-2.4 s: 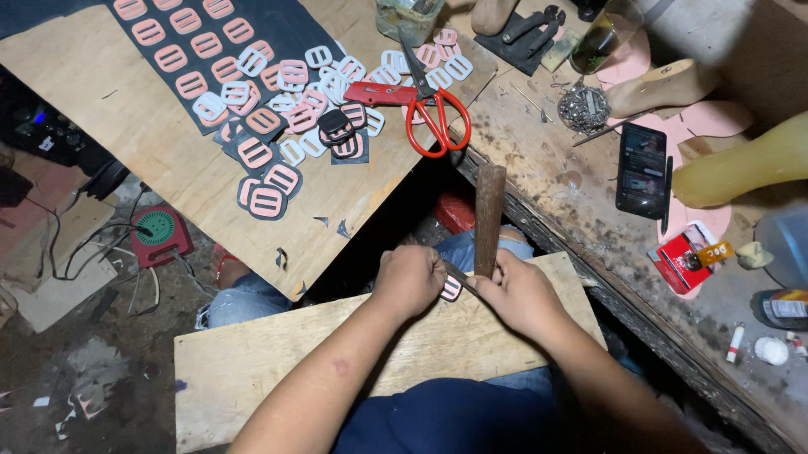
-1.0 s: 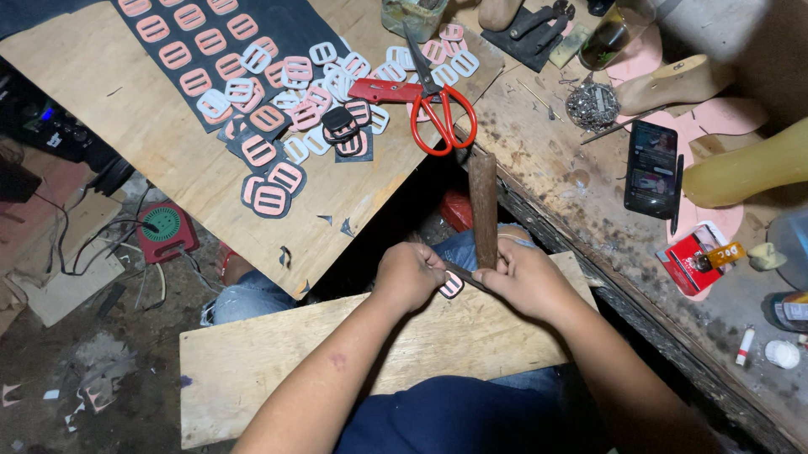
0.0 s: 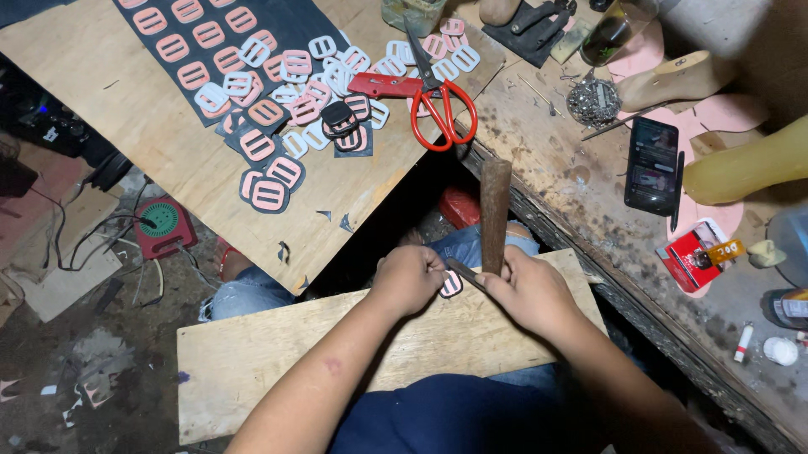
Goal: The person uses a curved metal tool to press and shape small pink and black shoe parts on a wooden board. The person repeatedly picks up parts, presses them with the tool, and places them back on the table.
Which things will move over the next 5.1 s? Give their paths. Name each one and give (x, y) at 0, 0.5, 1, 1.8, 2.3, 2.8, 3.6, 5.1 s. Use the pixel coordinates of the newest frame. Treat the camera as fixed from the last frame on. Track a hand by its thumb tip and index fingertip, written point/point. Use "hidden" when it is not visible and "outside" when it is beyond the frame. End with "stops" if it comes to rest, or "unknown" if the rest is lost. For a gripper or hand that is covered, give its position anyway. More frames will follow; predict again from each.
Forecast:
wooden-handled cobbler's hammer: (492, 243) (494, 250) (494, 253) (484, 245) (492, 265) (493, 268) (487, 251) (480, 254)
left hand: (444, 276)/(436, 279) (444, 282)/(434, 281) (443, 278)/(437, 279) (439, 272)/(434, 276) (441, 272)/(426, 282) (440, 285)/(430, 284) (443, 280)/(436, 281) (433, 263)/(430, 272)
right hand: (481, 280)/(496, 270) (480, 287)/(501, 281) (481, 290)/(496, 278) (474, 281)/(488, 275) (477, 296)/(491, 287) (474, 299)/(493, 289) (486, 287)/(495, 273) (476, 287)/(485, 269)

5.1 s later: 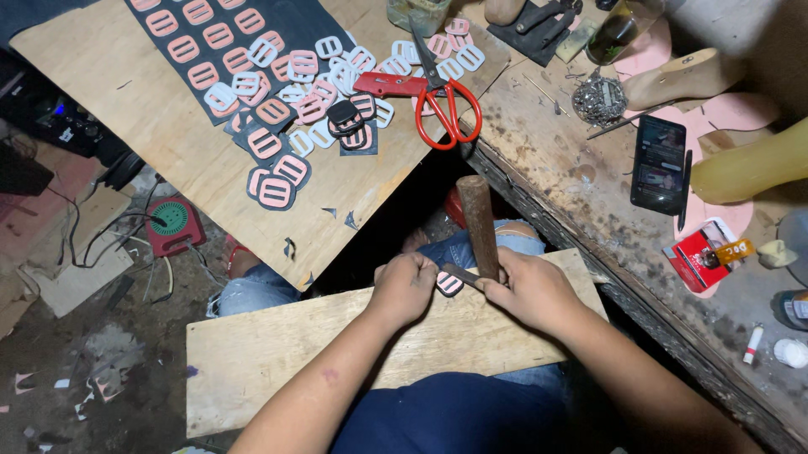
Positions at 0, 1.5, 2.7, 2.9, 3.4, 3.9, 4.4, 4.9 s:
wooden-handled cobbler's hammer: (485, 252) (497, 252) (492, 283) (488, 290) (493, 317) (495, 320) (514, 303) (527, 308)
left hand: (438, 261)/(434, 271) (445, 290)/(430, 275) (444, 296)/(424, 275) (443, 298)/(427, 278) (444, 308)/(439, 299) (448, 306)/(440, 304) (444, 308)/(446, 295) (444, 310)/(453, 286)
right hand: (480, 286)/(489, 268) (498, 291)/(500, 277) (493, 305)/(494, 270) (490, 314)/(489, 278) (491, 333)/(492, 298) (495, 336)/(498, 295) (513, 329)/(518, 286) (518, 333)/(524, 290)

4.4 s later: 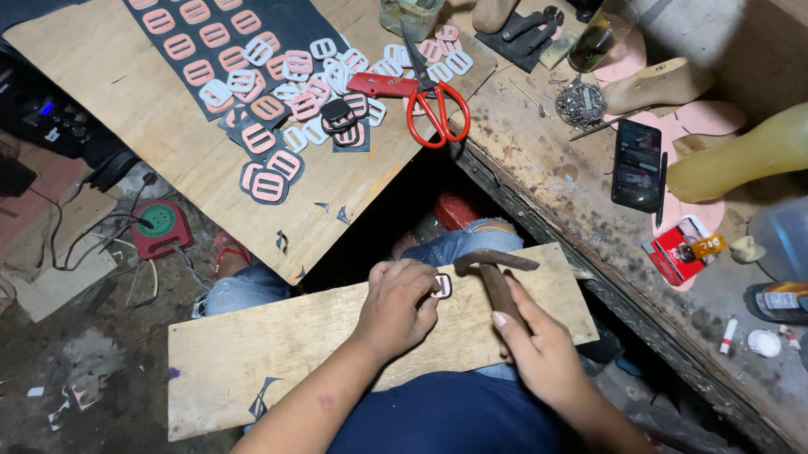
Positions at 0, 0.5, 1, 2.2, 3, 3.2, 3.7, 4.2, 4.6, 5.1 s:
wooden-handled cobbler's hammer: (502, 299) (515, 303) (481, 323) (513, 293) (508, 280) (522, 268) (518, 274) (534, 283) (513, 296) (525, 307)
pink buckle with black backing: (441, 286) (442, 289) (432, 291) (426, 281) (415, 300) (413, 300) (396, 287) (372, 281) stops
left hand: (434, 302)/(435, 289) (434, 305)/(443, 280) (448, 306)/(430, 274) (428, 284)/(419, 281) (422, 299)/(425, 307) (423, 299)/(428, 306) (401, 287)/(402, 278) (380, 287)/(366, 265) (378, 279)/(371, 265) (381, 280)/(377, 262)
right hand: (501, 324)/(506, 283) (506, 327)/(511, 286) (477, 338)/(481, 301) (503, 312)/(500, 288) (507, 304)/(498, 257) (522, 286)/(509, 247) (516, 296)/(512, 249) (524, 308)/(525, 268) (502, 318)/(506, 277) (508, 327)/(514, 281)

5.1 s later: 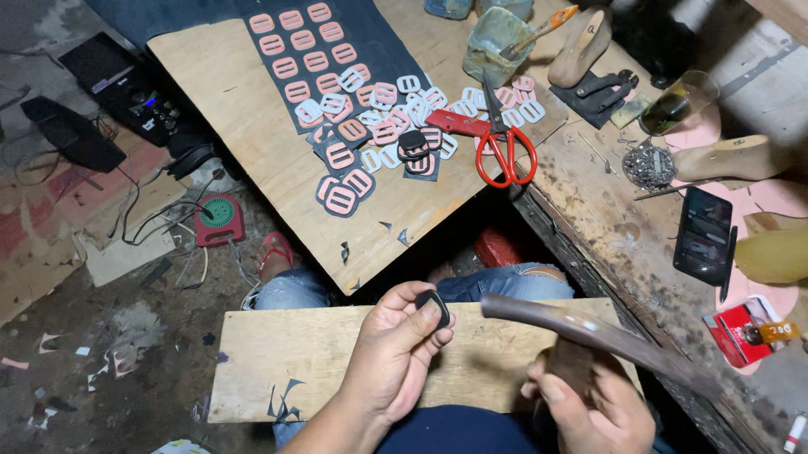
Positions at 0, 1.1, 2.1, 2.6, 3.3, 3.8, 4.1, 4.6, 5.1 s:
wooden-handled cobbler's hammer: (572, 359) (468, 342) (472, 342) (468, 344) (580, 350) (533, 269) (521, 260) (536, 285) (536, 288)
pink buckle with black backing: (433, 308) (418, 249) (432, 146) stops
pink buckle with black backing: (341, 201) (341, 201) (341, 197) (344, 227) (473, 298) (484, 308) stops
left hand: (434, 306)/(432, 288) (411, 251)/(404, 240) (357, 212)/(324, 183) (354, 230)/(343, 220) (471, 300)/(471, 297) (478, 305)/(476, 299) (480, 308)/(475, 298) (482, 309)/(476, 301) (475, 305)/(474, 302)
right hand: (552, 377)/(563, 331) (476, 355)/(466, 340) (476, 352)/(465, 335) (473, 369)/(464, 337) (606, 366)/(621, 334) (517, 298)/(527, 280) (514, 295)/(531, 285) (520, 317)/(535, 306) (519, 317)/(533, 310)

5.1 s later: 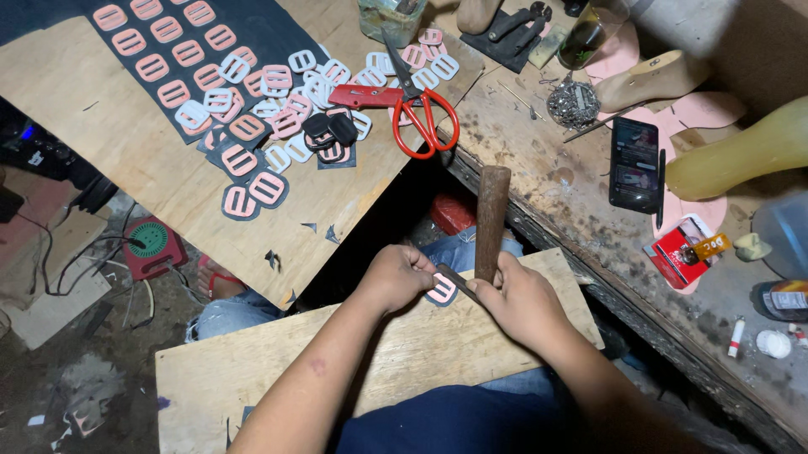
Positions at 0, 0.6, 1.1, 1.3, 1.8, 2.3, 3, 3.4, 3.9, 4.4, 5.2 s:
wooden-handled cobbler's hammer: (487, 252) (479, 249) (483, 246) (486, 263) (480, 245) (479, 249) (482, 261) (484, 269) (483, 264) (480, 262) (484, 249)

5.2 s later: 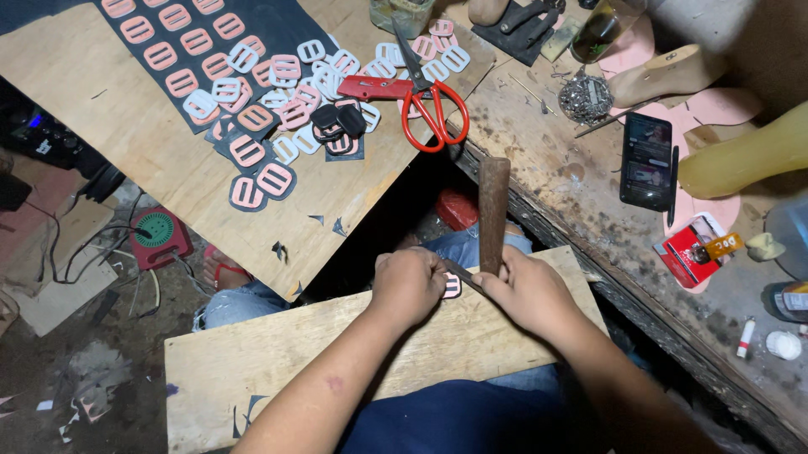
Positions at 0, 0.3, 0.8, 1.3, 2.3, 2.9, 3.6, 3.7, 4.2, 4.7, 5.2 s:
wooden-handled cobbler's hammer: (491, 245) (489, 261) (486, 262) (484, 253) (489, 260) (477, 250) (496, 244) (490, 241) (482, 246) (483, 249) (484, 257)
right hand: (480, 282)/(493, 272) (477, 295)/(492, 279) (477, 295)/(493, 280) (469, 287)/(488, 283) (470, 294)/(484, 286) (469, 288)/(483, 279) (481, 281)/(485, 271) (477, 278)/(484, 269) (480, 285)/(488, 275) (478, 289)/(488, 282) (473, 292)/(486, 283)

